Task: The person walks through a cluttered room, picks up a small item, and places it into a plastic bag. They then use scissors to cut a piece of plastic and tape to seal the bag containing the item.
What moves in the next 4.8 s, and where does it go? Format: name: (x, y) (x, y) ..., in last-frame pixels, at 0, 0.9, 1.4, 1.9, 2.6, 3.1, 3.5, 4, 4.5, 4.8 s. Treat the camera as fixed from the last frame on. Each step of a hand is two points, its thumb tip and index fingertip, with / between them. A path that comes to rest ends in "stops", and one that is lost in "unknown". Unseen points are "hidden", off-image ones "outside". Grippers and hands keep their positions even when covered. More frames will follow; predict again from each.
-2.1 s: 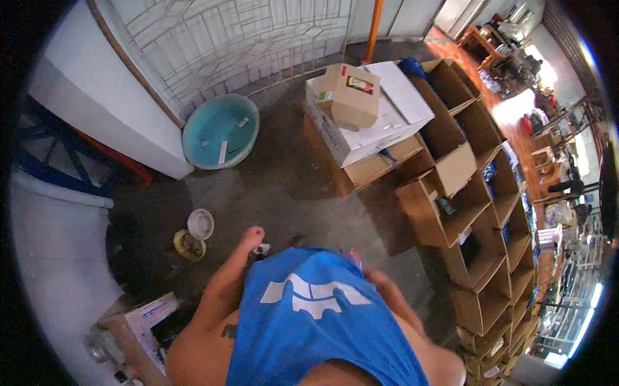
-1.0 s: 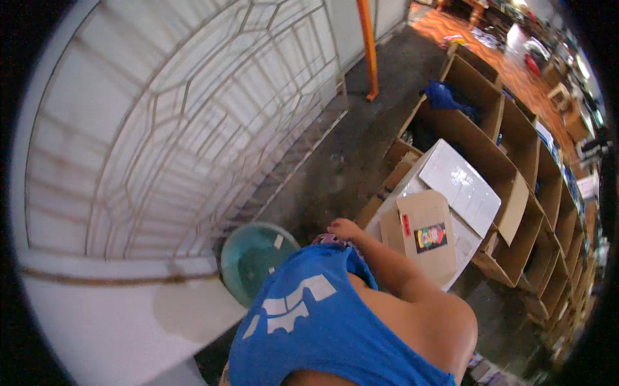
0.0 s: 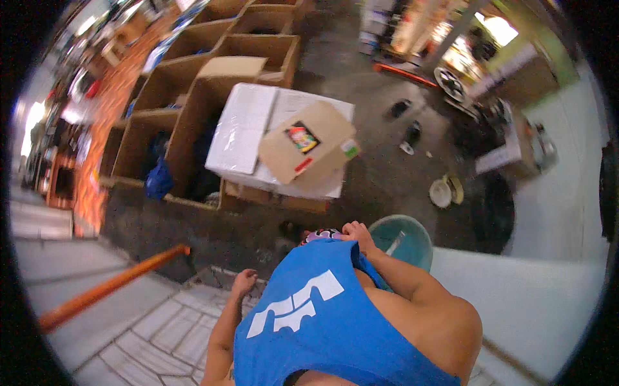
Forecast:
small pink printed pouch: hidden hidden (471, 209) (505, 123) (525, 115) (529, 116) (533, 116) (537, 118) (538, 119) (536, 124)
left hand: (256, 274)/(255, 269) (439, 229)/(440, 229) (482, 188)/(486, 189) (506, 119)/(506, 122) (525, 112)/(525, 114) (527, 111)/(527, 113) (532, 113)/(531, 113) (535, 116)/(535, 115) stops
right hand: (344, 242)/(344, 238) (403, 297)/(401, 298) (477, 218)/(476, 219) (510, 129)/(511, 126) (525, 117)/(521, 116) (527, 115)/(524, 116) (531, 115)/(529, 118) (536, 118)/(534, 120) (536, 122)/(534, 125) (538, 132)/(533, 130)

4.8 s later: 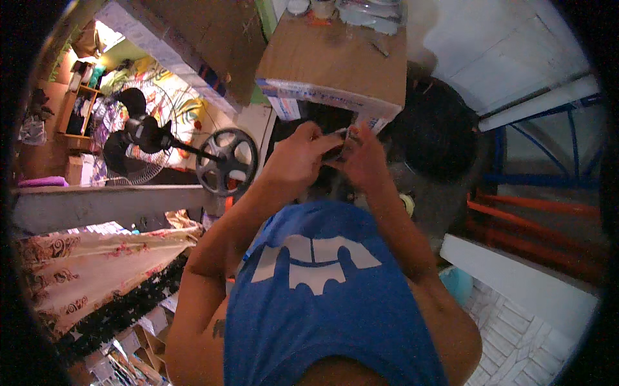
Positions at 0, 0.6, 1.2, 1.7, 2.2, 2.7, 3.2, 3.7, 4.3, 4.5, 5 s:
small pink printed pouch: (346, 140) (314, 183) (319, 168) (319, 191) (313, 221) (313, 200) (313, 196) (322, 163) (335, 134) (338, 136) (328, 53)
left hand: (317, 152)/(327, 145) (303, 191)/(304, 181) (319, 174)/(317, 159) (305, 175)/(301, 172) (263, 191)/(266, 187) (294, 205)/(293, 199) (293, 202)/(289, 199) (312, 151)/(306, 149) (340, 120)/(336, 118) (341, 123)/(336, 122) (337, 258)/(328, 257)
right hand: (364, 124)/(350, 130) (335, 173)/(346, 158) (339, 167)/(350, 152) (332, 188)/(327, 172) (329, 214)/(312, 203) (321, 205)/(314, 195) (308, 195)/(307, 193) (330, 139)/(329, 133) (360, 91)/(359, 87) (356, 95)/(355, 92) (349, 46)/(350, 45)

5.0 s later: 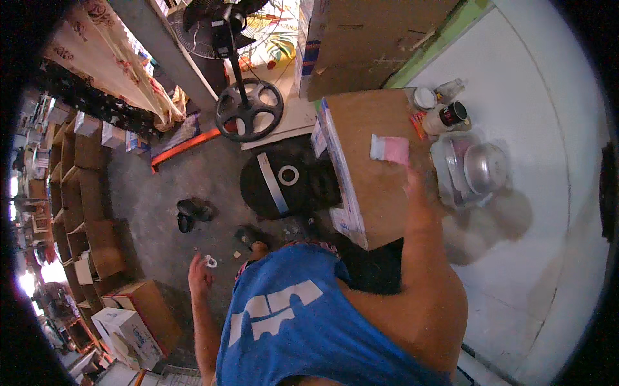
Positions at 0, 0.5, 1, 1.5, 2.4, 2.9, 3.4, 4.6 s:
left hand: (201, 264)/(199, 255) (229, 318)/(233, 318) (195, 334)/(194, 331) (224, 353)/(226, 351) (154, 380)/(152, 377) (132, 382)/(131, 380) (109, 371)/(109, 369) (82, 339)/(83, 338)
right hand: (407, 164)/(410, 164) (301, 146)/(306, 140) (155, 247)/(157, 244) (119, 324)/(119, 321) (133, 369)/(132, 369) (101, 368)/(100, 367) (112, 345)/(112, 344) (88, 335)/(88, 335)

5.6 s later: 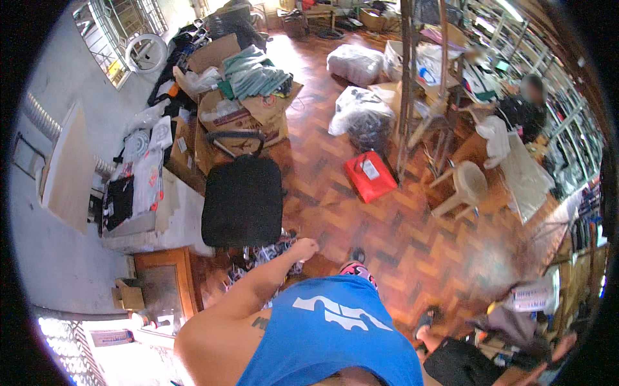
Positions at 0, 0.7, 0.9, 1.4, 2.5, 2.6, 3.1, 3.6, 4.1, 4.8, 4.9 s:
left hand: (315, 250)/(315, 251) (274, 179)/(270, 181) (287, 136)/(283, 138) (289, 76)/(288, 78) (323, 19)/(322, 20) (325, 19)/(324, 21) (358, 11)/(357, 12) (375, 5)/(375, 6) outside outside outside
right hand: (381, 322)/(381, 323) (378, 102)/(380, 103) (364, 114)/(367, 117) (353, 67)/(355, 70) (362, 25)/(361, 26) (366, 22)/(365, 23) (380, 33)/(380, 35) (403, 23)/(403, 24) (387, 19)/(387, 19) (387, 13)/(388, 15) (386, 11)/(386, 13)

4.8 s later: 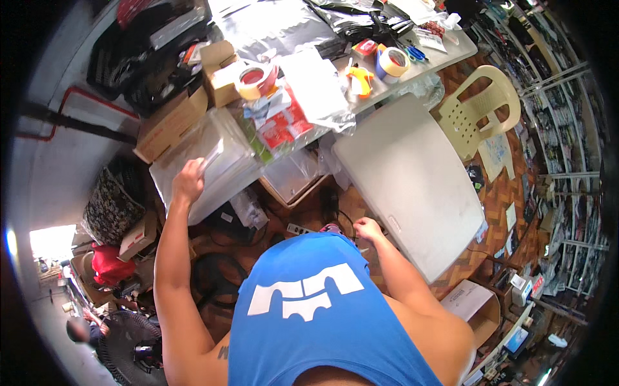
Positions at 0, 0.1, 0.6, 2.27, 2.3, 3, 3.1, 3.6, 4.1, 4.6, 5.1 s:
left hand: (201, 175)/(201, 162) (193, 172)/(190, 166) (199, 166)/(195, 180) (208, 171)/(207, 173) (207, 171)/(206, 173) (337, 288)/(333, 286) (365, 300)/(361, 298) (439, 296)/(434, 298) (488, 241)/(484, 241) (505, 162)/(503, 162) (500, 74)/(498, 75)
right hand: (354, 226)/(355, 224) (346, 211)/(347, 209) (317, 192)/(318, 191) (354, 253)/(356, 252) (356, 263)/(358, 262) (398, 313)/(396, 313) (400, 323)/(398, 324) (448, 316)/(447, 312) (469, 298)/(468, 300) (515, 205)/(514, 206) (526, 144)/(526, 145)

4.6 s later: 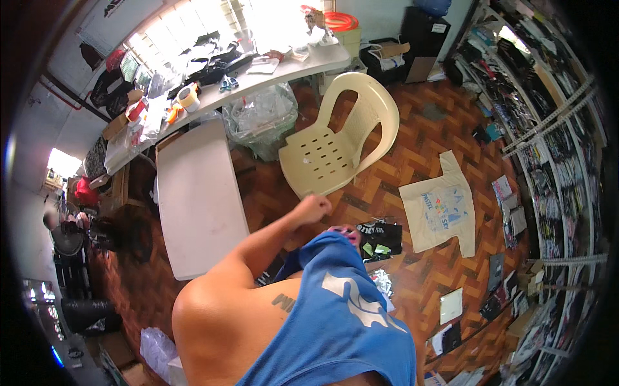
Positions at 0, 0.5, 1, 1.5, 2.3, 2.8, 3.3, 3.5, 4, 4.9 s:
single clear plastic bag: hidden hidden (273, 40) (273, 40) (280, 34) (279, 33) (292, 3) outside (381, 3) (471, 117)
left hand: (329, 207)/(329, 208) (372, 84)/(374, 87) (339, 60)/(337, 62) (295, 35)/(292, 35) (275, 34)/(271, 36) (267, 25)/(263, 30) outside outside (396, 6)/(385, 5) (493, 132)/(492, 132)
right hand: (413, 293)/(412, 295) (464, 205)/(463, 206) (459, 145)/(461, 145) (417, 74)/(417, 75) (388, 49)/(388, 50) (396, 55)/(396, 57) (354, 28)/(352, 29) (339, 5)/(334, 2) (391, 8)/(389, 8) (467, 120)/(464, 126)

